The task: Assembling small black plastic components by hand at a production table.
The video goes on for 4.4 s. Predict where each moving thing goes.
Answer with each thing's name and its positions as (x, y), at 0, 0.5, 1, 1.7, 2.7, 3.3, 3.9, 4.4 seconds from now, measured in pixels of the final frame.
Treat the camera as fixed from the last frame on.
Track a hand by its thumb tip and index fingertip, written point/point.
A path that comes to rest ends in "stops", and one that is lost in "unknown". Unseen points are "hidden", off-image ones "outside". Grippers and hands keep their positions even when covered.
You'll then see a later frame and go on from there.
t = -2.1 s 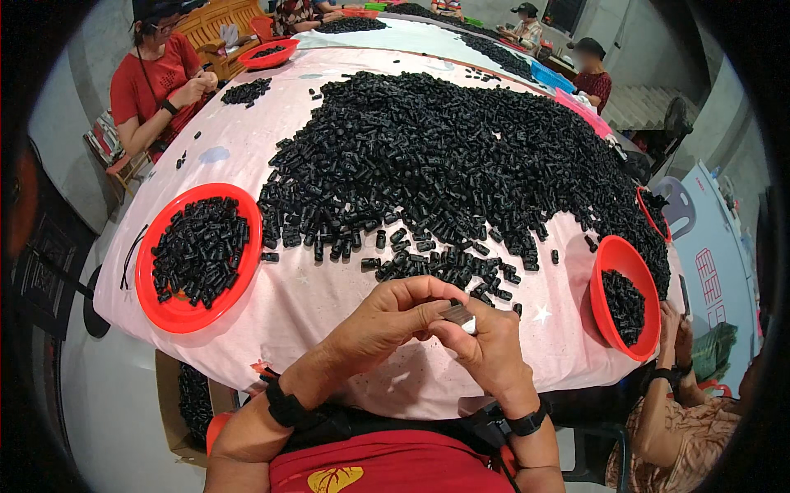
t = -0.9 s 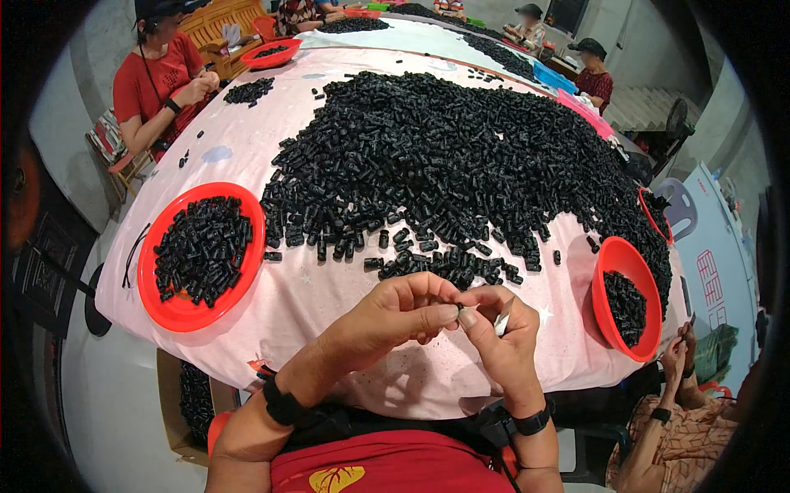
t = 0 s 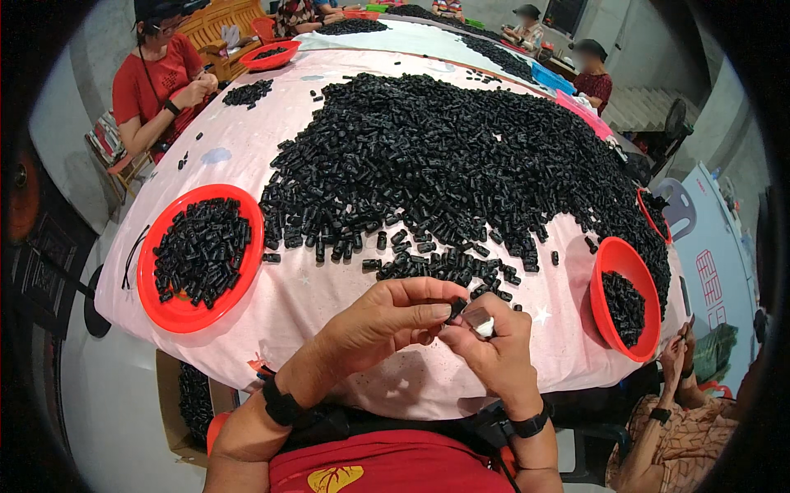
small metal blade with white-wrapped handle: (480, 322) (473, 316) (470, 318) (462, 321) (501, 318) (507, 317) (492, 336) (474, 314)
right hand: (445, 330)/(464, 319) (435, 332)/(461, 314) (436, 331)/(458, 311) (434, 333)/(455, 317) (460, 312)/(466, 299) (470, 304)/(471, 291) (454, 320)/(461, 297) (435, 332)/(458, 312)

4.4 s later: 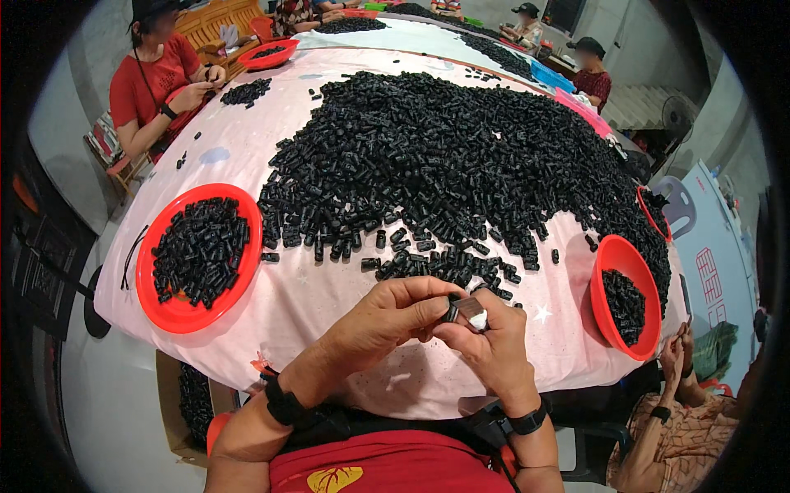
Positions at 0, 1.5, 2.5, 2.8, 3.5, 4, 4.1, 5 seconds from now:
small metal blade with white-wrapped handle: (473, 313) (465, 312) (459, 316) (492, 319) (500, 314) (506, 306) (510, 303) (488, 304)
small black plastic component: (451, 307) (448, 309) (451, 301) (448, 307) (452, 317) (262, 203) hidden hidden
left hand: (442, 304)/(460, 294) (440, 305)/(458, 296) (440, 309)/(458, 296) (442, 301)/(459, 286) (452, 311)/(466, 294) (255, 201)/(265, 195) (202, 202)/(220, 192) (415, 284)/(420, 277)
right hand: (434, 331)/(457, 311) (431, 330)/(446, 304) (427, 329)/(438, 309) (446, 318)/(462, 298) (463, 302)/(464, 306) (478, 293)/(474, 302) (481, 291)/(476, 299) (458, 298)/(456, 295)

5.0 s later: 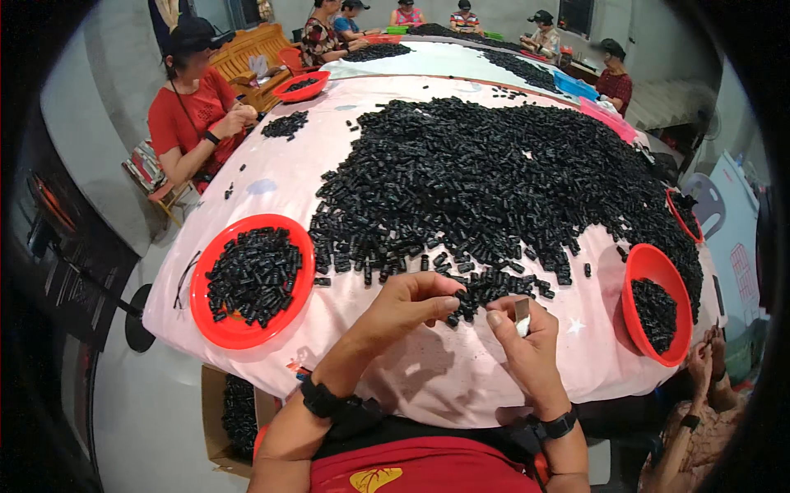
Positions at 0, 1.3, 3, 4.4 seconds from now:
small metal blade with white-wrapped handle: (522, 318) (538, 332) (509, 332) (502, 334)
small black plastic component: (460, 297) (499, 327) (496, 326) (495, 320)
left hand: (456, 302)/(461, 296) (489, 324)/(492, 319) stops
right hand: (495, 314)/(493, 311) (500, 329)/(502, 310) (474, 346)/(502, 335) (471, 346)/(497, 337)

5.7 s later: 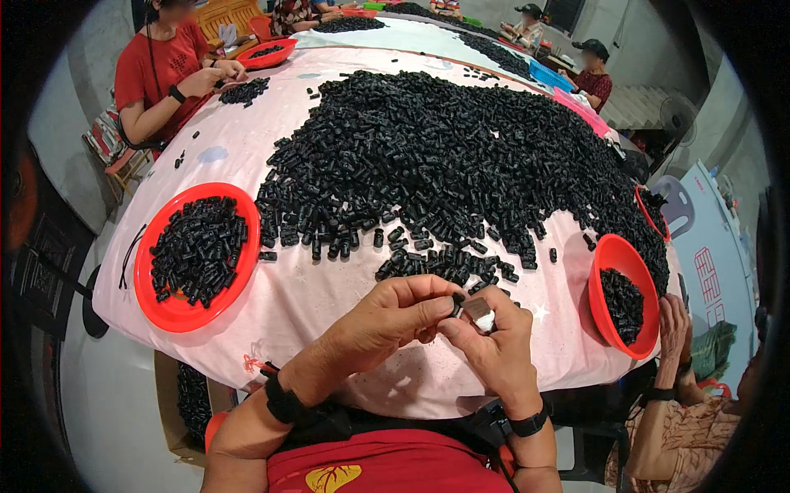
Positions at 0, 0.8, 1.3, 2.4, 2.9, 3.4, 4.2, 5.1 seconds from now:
small metal blade with white-wrapped handle: (480, 314) (468, 313) (467, 312) (459, 317) (463, 314) (460, 314) (506, 314) (504, 298)
right hand: (440, 325)/(464, 314) (432, 331)/(461, 312) (432, 329)/(459, 313) (429, 328)/(448, 314) (430, 330)/(452, 312) (429, 326)/(447, 311) (463, 304)/(468, 294) (472, 289)/(471, 293)

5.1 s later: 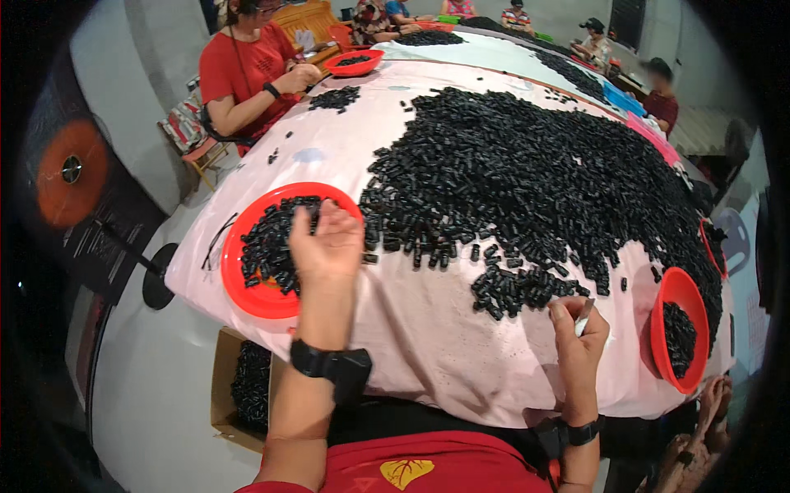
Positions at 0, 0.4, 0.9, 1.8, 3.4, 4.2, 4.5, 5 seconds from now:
small metal blade with white-wrapped handle: (583, 319) (588, 319) (567, 321) (571, 340) (578, 332) (587, 328) (583, 333) (584, 335)
small black plastic component: hidden hidden (507, 290) (538, 326) (542, 314) (547, 312) (543, 321) (548, 320)
left hand: (307, 201)/(325, 203) (480, 271)/(483, 256) (507, 299)/(513, 285) (532, 325)/(545, 309) (529, 308)/(535, 305) (537, 312)/(536, 302) (537, 314)/(540, 313) (539, 321)/(541, 313)
right hand: (557, 308)/(555, 312) (563, 308)/(559, 310) (542, 317)/(541, 315) (528, 341)/(545, 320) (549, 317)/(550, 302) (556, 319)/(555, 308) (552, 324)/(550, 313) (555, 326)/(551, 312)

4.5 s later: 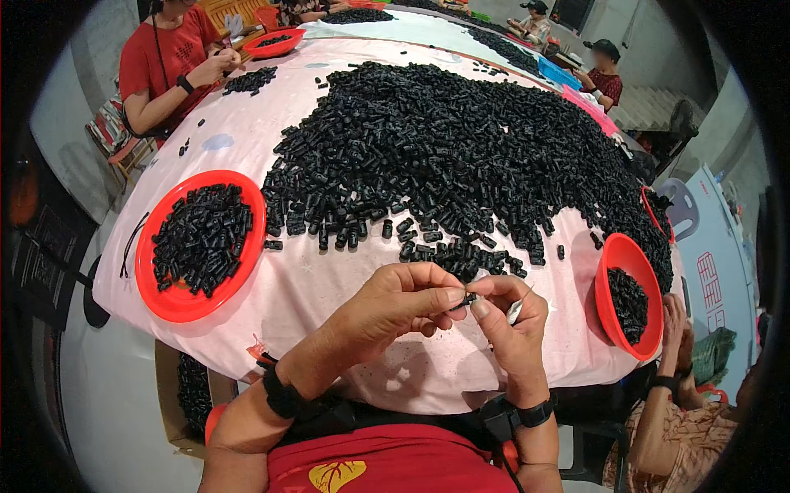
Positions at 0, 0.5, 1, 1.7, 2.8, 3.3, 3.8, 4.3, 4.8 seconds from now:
small metal blade with white-wrapped handle: (515, 309) (516, 311) (516, 317) (485, 305) (472, 309) (476, 305) (478, 304) (500, 307) (508, 294)
small black plastic component: (465, 299) (472, 298) (469, 291) (463, 304) (464, 296) (463, 293) (463, 294) (387, 232) hidden
left hand: (456, 292)/(462, 290) (459, 301)/(463, 291) (458, 294)/(470, 279) (460, 296)/(479, 286) (458, 297)/(474, 286) (456, 296)/(473, 285) (456, 296)/(475, 287) (377, 226)/(394, 218) (218, 169)/(245, 166)
right hand: (477, 302)/(474, 289) (481, 303)/(474, 289) (473, 308)/(480, 292) (446, 321)/(466, 302) (441, 320)/(458, 292) (443, 320)/(460, 289) (443, 316)/(460, 287) (465, 306)/(475, 310) (481, 288)/(482, 297)

